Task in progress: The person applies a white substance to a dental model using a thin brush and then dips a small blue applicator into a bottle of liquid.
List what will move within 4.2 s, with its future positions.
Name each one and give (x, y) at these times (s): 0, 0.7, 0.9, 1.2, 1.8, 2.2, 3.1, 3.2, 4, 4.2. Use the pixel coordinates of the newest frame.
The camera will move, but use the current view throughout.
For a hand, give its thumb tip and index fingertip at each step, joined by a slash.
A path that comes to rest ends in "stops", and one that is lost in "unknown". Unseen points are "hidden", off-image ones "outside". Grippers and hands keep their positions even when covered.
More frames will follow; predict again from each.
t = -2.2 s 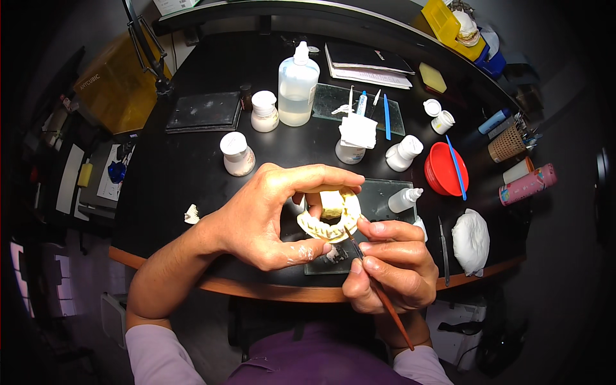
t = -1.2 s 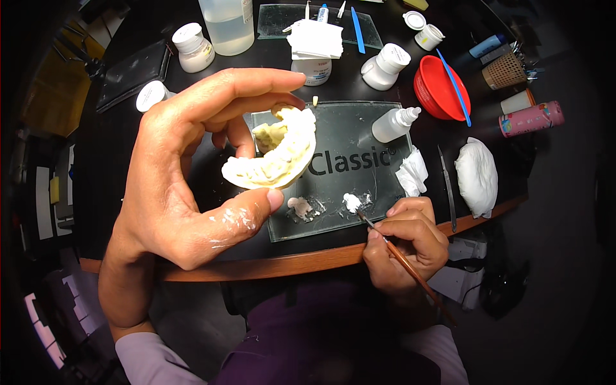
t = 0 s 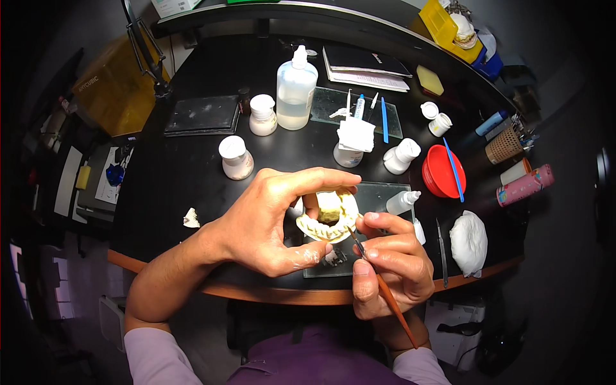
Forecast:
thin brush with brown wooden handle: (382, 286) (374, 294) stops
right hand: (350, 260)/(368, 250) (341, 265)/(356, 263) (340, 266)/(354, 262) (338, 266)/(354, 263) (340, 266)/(355, 262) (338, 267)/(354, 266) (336, 268)/(352, 267) stops

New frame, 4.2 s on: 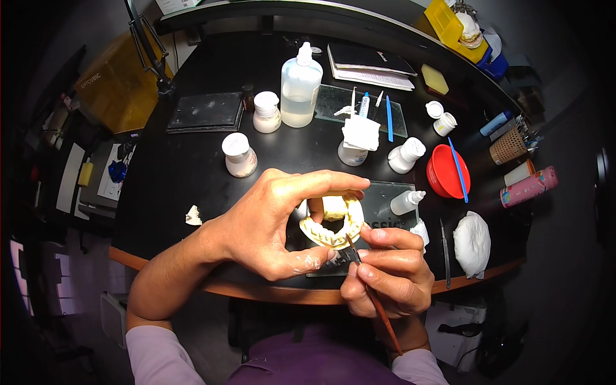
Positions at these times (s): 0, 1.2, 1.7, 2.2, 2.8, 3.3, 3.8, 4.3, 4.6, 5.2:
pale yellow dental model: (336, 235) (336, 236) (336, 237) (337, 237) (335, 231) (334, 235) (328, 218) (328, 218) (327, 217) (348, 229)
thin brush with brown wooden handle: (374, 295) (374, 297) (375, 297) (376, 296) (393, 294) (394, 300) (408, 309) (404, 306) (402, 305) (421, 304)
left hand: (322, 255)/(362, 183) (319, 254)/(362, 183) (319, 256)/(362, 183) (319, 255)/(362, 183) (319, 247)/(354, 193) (319, 247)/(359, 203) (313, 242)/(334, 179) (311, 246)/(330, 176) (307, 247)/(332, 177) (337, 260)/(367, 198)
right hand: (338, 271)/(355, 268) (339, 270)/(354, 269) (339, 270)/(357, 269) (340, 269)/(357, 268) (364, 268)/(380, 266) (366, 272)/(381, 271) (384, 282)/(391, 283) (381, 277)/(387, 281) (378, 277)/(385, 278) (390, 278)/(414, 267)

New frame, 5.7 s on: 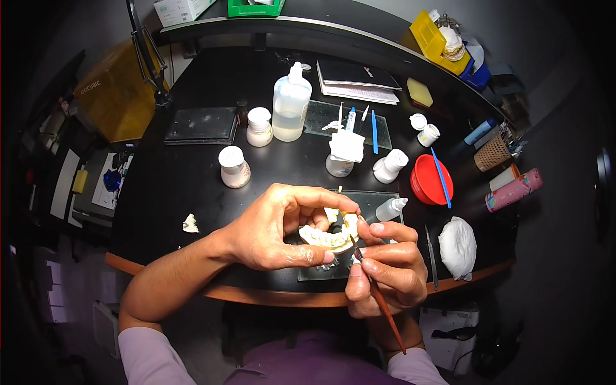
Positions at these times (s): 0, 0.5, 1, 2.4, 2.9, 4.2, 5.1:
pale yellow dental model: (333, 238) (331, 240) (330, 240) (331, 240) (331, 241) (322, 221) (327, 233)
thin brush with brown wooden handle: (376, 293) (372, 293) (370, 293) (369, 293) (370, 296) (393, 310) (397, 306)
left hand: (326, 261)/(356, 208) (324, 263)/(352, 211) (323, 262)/(352, 210) (322, 263)/(351, 210) (323, 263)/(352, 209) (313, 242)/(334, 187) (319, 251)/(345, 204)
right hand: (347, 262)/(363, 260) (346, 263)/(359, 264) (344, 263)/(355, 264) (339, 266)/(354, 265) (335, 269)/(353, 268) (370, 284)/(377, 289) (371, 279)/(380, 277)

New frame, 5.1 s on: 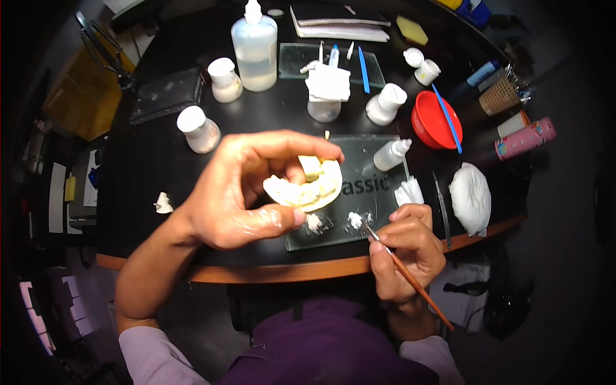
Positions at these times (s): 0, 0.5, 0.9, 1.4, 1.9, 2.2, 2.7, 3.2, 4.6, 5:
pale yellow dental model: (310, 192) (317, 202) (317, 202) (316, 200) (315, 200) (315, 200) (315, 199) (314, 200) (301, 153) (336, 147)
thin brush with brown wooden handle: (407, 275) (371, 274) (366, 273) (367, 272) (365, 272) (365, 273) (363, 274) (364, 275) (512, 221) (505, 225)
left hand: (300, 217)/(331, 151) (308, 227)/(342, 159) (311, 226)/(341, 159) (311, 224)/(341, 157) (310, 224)/(340, 157) (311, 224)/(340, 157) (310, 224)/(340, 157) (309, 225)/(341, 158) (292, 182)/(313, 118) (331, 183)/(354, 119)
right hand: (374, 242)/(384, 241) (334, 233)/(353, 233) (326, 235)/(347, 235) (335, 234)/(346, 236) (322, 238)/(343, 236) (334, 235)/(344, 239) (322, 237)/(340, 237) (321, 241)/(340, 239) (486, 187)/(488, 187) (468, 189)/(478, 172)

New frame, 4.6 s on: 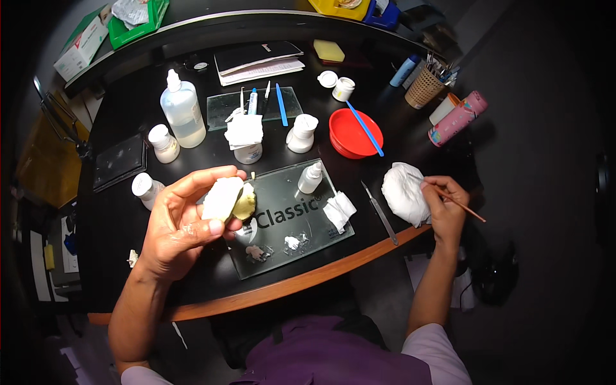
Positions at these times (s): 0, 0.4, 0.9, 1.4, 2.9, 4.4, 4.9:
pale yellow dental model: (227, 200) (254, 189) (250, 210) (253, 208) (256, 216) stops
thin brush with brown wooden handle: (458, 203) (425, 214) (315, 255) (310, 280) (313, 263) stops
left hand: (223, 225)/(235, 169) (251, 220)/(269, 160) (254, 232)/(269, 176) (255, 227)/(269, 175) (255, 235)/(269, 178) stops
right hand: (423, 181)/(425, 180) (379, 193)/(382, 176) (278, 236)/(280, 224) (264, 264)/(268, 257) (277, 238)/(279, 235) (278, 243)/(279, 239) unknown

